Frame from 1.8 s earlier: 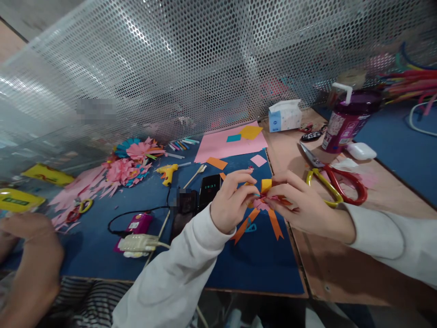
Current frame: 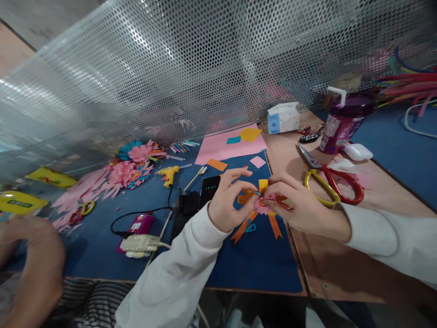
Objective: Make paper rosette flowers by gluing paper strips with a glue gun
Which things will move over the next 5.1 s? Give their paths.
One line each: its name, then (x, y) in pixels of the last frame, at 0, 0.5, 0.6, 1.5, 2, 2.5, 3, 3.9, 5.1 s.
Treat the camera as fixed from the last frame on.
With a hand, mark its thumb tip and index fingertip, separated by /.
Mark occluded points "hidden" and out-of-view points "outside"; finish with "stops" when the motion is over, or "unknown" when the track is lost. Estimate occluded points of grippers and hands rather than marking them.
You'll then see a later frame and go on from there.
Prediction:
pink and yellow paper rosette flower: (262, 200) (264, 205) (264, 205) (264, 203) (264, 204) (266, 206) (266, 209) (264, 210) (264, 205)
right hand: (268, 201)/(266, 201) (266, 198)/(266, 197) (266, 197)/(266, 196) (266, 196)/(266, 196) (261, 198)/(262, 176) (259, 199)/(257, 174) (259, 202)/(256, 177) (259, 203)/(256, 177) (259, 197)/(257, 170)

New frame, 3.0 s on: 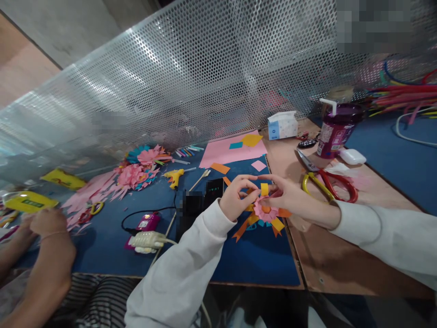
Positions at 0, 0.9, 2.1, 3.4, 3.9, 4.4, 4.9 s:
pink and yellow paper rosette flower: (266, 208) (265, 208) (264, 204) (267, 197) (267, 197) (269, 203) (268, 206)
left hand: (260, 192)/(258, 193) (261, 193)/(256, 195) (258, 193)/(258, 193) (257, 198)/(261, 197) (258, 198)/(261, 199) (260, 194)/(257, 184) (262, 192)/(260, 187)
right hand: (260, 201)/(257, 179) (259, 203)/(257, 179) (260, 197)/(258, 172) (270, 196)/(263, 179) (270, 196)/(261, 177) (261, 193)/(259, 173) (262, 196)/(258, 177)

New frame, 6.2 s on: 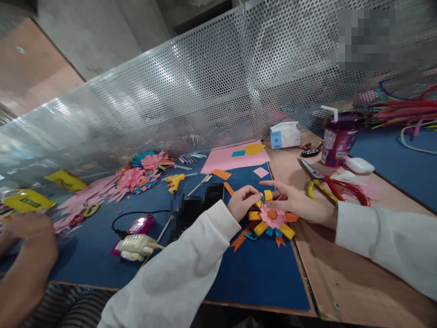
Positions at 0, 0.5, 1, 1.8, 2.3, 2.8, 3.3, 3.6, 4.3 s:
pink and yellow paper rosette flower: (272, 216) (272, 213) (273, 214) (273, 214) (273, 213) (272, 215) (273, 198) (265, 190) (264, 187)
left hand: (262, 194)/(258, 198) (262, 193)/(259, 197) (262, 194)/(260, 197) (261, 195)/(260, 196) (260, 194)/(260, 195) (264, 195)/(261, 196) (251, 180)/(251, 181) (253, 201)/(249, 199) (250, 235)/(253, 230)
right hand: (265, 205)/(259, 184) (264, 204)/(259, 185) (266, 204)/(259, 185) (265, 203)/(259, 185) (264, 203)/(258, 187) (264, 204)/(257, 189) (274, 187)/(268, 181) (273, 182)/(273, 175) (275, 183)/(272, 174)

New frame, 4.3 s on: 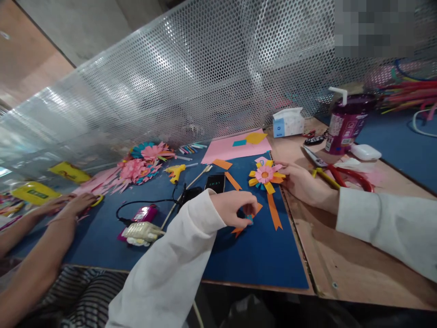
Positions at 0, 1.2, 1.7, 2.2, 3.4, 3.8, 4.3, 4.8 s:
teal paper strip loop: (249, 219) (261, 194) (263, 187) (264, 188) (265, 195) (264, 192) (263, 195) (264, 189)
left hand: (251, 223)/(253, 217) (262, 193)/(258, 190) (263, 191)/(262, 184) (264, 191)/(260, 184) (268, 195)/(263, 190) (265, 193)/(262, 190) (265, 193)/(264, 190) (264, 190)/(261, 187)
right hand: (276, 171)/(274, 163) (265, 202)/(267, 205) (266, 193)/(267, 199) (267, 193)/(267, 199) (268, 190)/(267, 192) (268, 191)/(269, 195) (268, 191)/(267, 196) (267, 192)/(266, 197)

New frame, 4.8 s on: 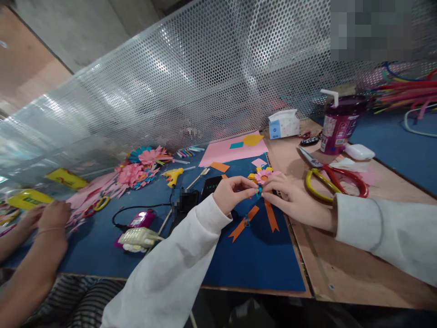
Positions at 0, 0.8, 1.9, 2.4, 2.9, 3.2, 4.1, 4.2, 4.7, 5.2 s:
teal paper strip loop: (260, 191) (259, 190) (192, 149) (182, 144) (157, 145) (172, 148) (174, 148) (173, 148) (176, 148) (177, 148)
yellow glue gun: (173, 174) (173, 174) hidden hidden (197, 120) (194, 145) (200, 160) stops
left hand: (260, 192)/(257, 189) (259, 188)/(255, 186) (187, 146)/(187, 147) (175, 143)/(176, 144) (152, 146)/(153, 146) (165, 147)/(166, 148) (167, 149)/(167, 151) (167, 149)/(167, 151) (169, 148)/(170, 150) (170, 148)/(172, 149)

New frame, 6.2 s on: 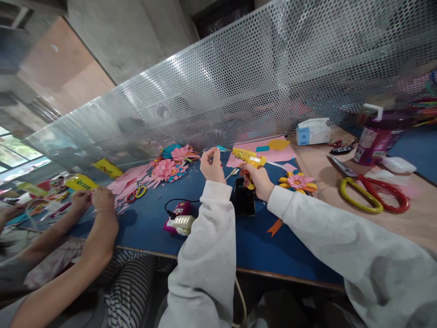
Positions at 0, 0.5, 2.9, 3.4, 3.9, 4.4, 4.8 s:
pink and yellow paper rosette flower: (298, 182) (298, 182) (298, 182) (299, 185) (310, 186) (311, 197) (309, 198)
teal paper strip loop: (222, 149) (221, 149) (255, 157) (276, 172) (284, 179) (307, 200) (309, 202)
yellow glue gun: (250, 159) (250, 158) (198, 177) stops
left hand: (217, 149)/(216, 149) (217, 149)/(216, 149) (254, 157)/(248, 158) (274, 170)/(270, 171) (286, 178)/(277, 178) (304, 196)/(297, 195) (303, 197)/(298, 195)

